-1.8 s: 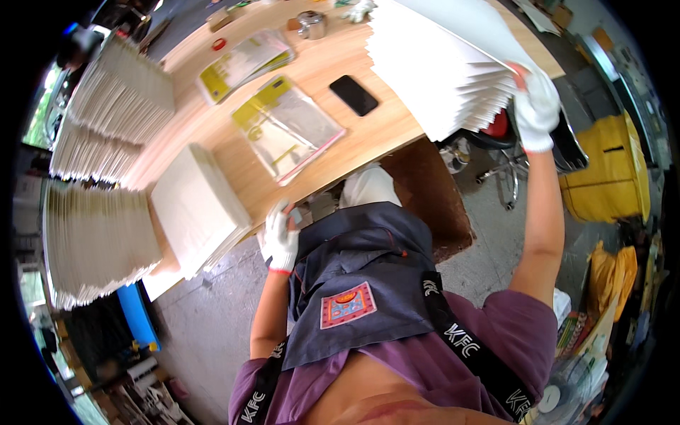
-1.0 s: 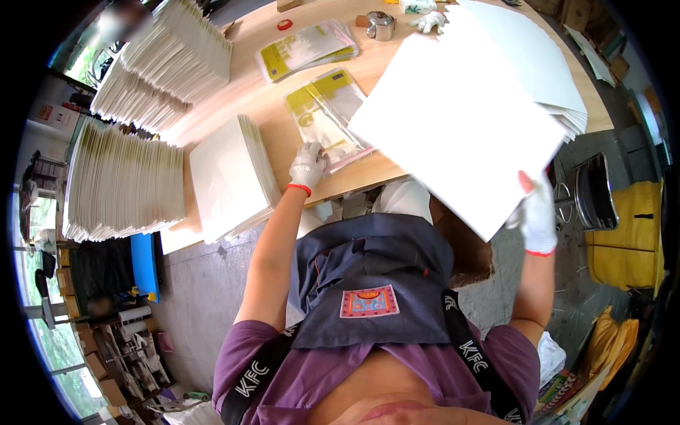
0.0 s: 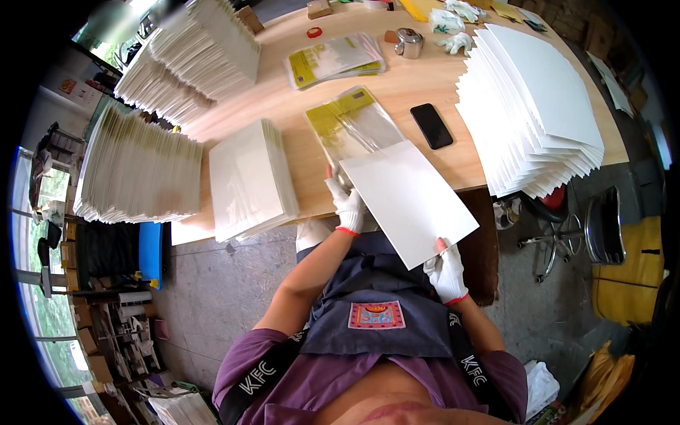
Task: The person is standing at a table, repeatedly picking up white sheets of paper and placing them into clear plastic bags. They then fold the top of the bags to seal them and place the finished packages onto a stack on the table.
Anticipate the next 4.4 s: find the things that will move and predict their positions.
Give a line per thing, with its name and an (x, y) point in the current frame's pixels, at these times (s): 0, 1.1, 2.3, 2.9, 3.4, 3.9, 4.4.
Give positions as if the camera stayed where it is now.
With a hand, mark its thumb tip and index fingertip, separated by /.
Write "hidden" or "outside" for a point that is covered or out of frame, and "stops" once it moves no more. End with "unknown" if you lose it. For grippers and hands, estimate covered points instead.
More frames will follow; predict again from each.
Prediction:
white paper sheet: (411, 202) (367, 161) (353, 177) (245, 180) stops
clear plastic bag with yellow header: (355, 132) (364, 155) (352, 173) (244, 180) stops
white paper sheet: hidden hidden hidden hidden (543, 95) (553, 119) (557, 122)
left hand: (355, 178)/(347, 165) (345, 226)/(351, 226) (326, 226)/(322, 221) (216, 232)/(216, 223) (272, 258)/(272, 248) (311, 240)/(313, 233) (354, 181)/(355, 171)
right hand: (443, 238)/(438, 241) (357, 226)/(358, 220) (410, 202)/(411, 209) (281, 199)/(292, 207) (536, 142)/(541, 127) (574, 189)/(579, 185) (590, 177)/(587, 162)

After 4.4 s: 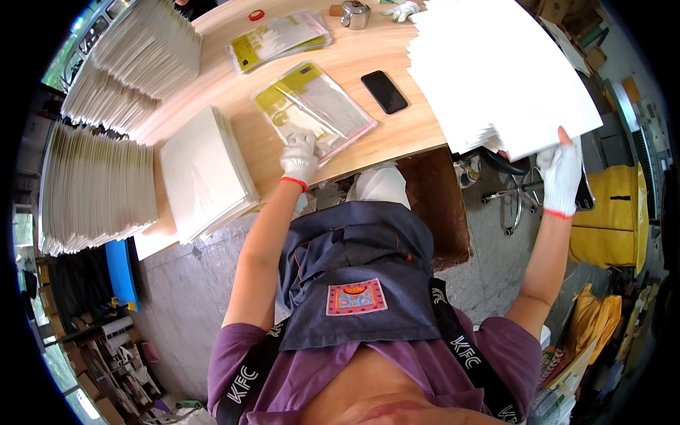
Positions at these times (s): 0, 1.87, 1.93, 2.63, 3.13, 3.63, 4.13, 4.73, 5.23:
white paper sheet: (521, 80) (345, 155) (337, 150) (318, 139) (320, 140) (318, 142) (317, 141) (316, 145) (315, 146)
clear plastic bag with yellow header: (316, 112) (326, 133) (324, 134) (316, 135) (318, 137) (316, 138) stops
left hand: (313, 156)/(313, 145) (344, 191)/(346, 184) (342, 192)/(342, 185) (305, 204)/(310, 203) (306, 209)/(314, 208) (301, 208)/(307, 205) (302, 206)/(308, 205) (293, 212)/(294, 214) (298, 208)/(292, 209)
right hand: (558, 130)/(554, 117) (383, 197)/(377, 194) (375, 190)/(368, 186) (321, 204)/(320, 202) (420, 170)/(421, 171) (313, 213)/(313, 208) (325, 203)/(320, 202) (455, 221)/(460, 223) (365, 186)/(366, 175)

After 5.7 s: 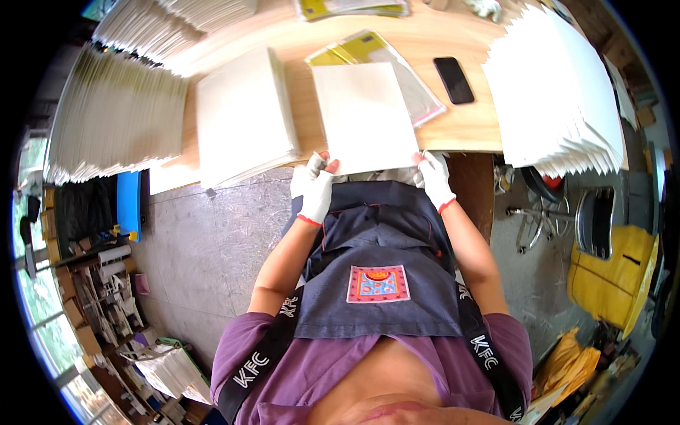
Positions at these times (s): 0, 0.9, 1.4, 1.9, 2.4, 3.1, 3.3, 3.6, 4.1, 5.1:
white paper sheet: (367, 117) (242, 116) stops
clear plastic bag with yellow header: (365, 113) (242, 116) stops
white paper sheet: hidden (588, 80) (590, 87) (588, 101) (457, 177) (429, 156) (433, 157) (428, 162) (377, 104) (373, 108)
clear plastic bag with yellow header: hidden (376, 88) (376, 88) (380, 88) (370, 80) (373, 79) (373, 79) (372, 84) (374, 99) (372, 104)
left hand: (331, 165)/(328, 157) (236, 205)/(233, 197) (367, 156)/(371, 140) (355, 133)/(355, 119) (354, 127)/(355, 118) (343, 122)/(357, 107) (349, 129)/(359, 110) (386, 132)/(372, 114) (386, 168)/(389, 163) (336, 175)/(338, 178)
right hand: (418, 157)/(413, 157) (526, 126)/(525, 118) (605, 148)/(610, 138) (611, 167)/(605, 164) (519, 201)/(508, 181) (468, 197)/(465, 185) (470, 197)/(466, 188) (467, 209)/(459, 201) (412, 166)/(401, 156) (489, 171)/(485, 172)

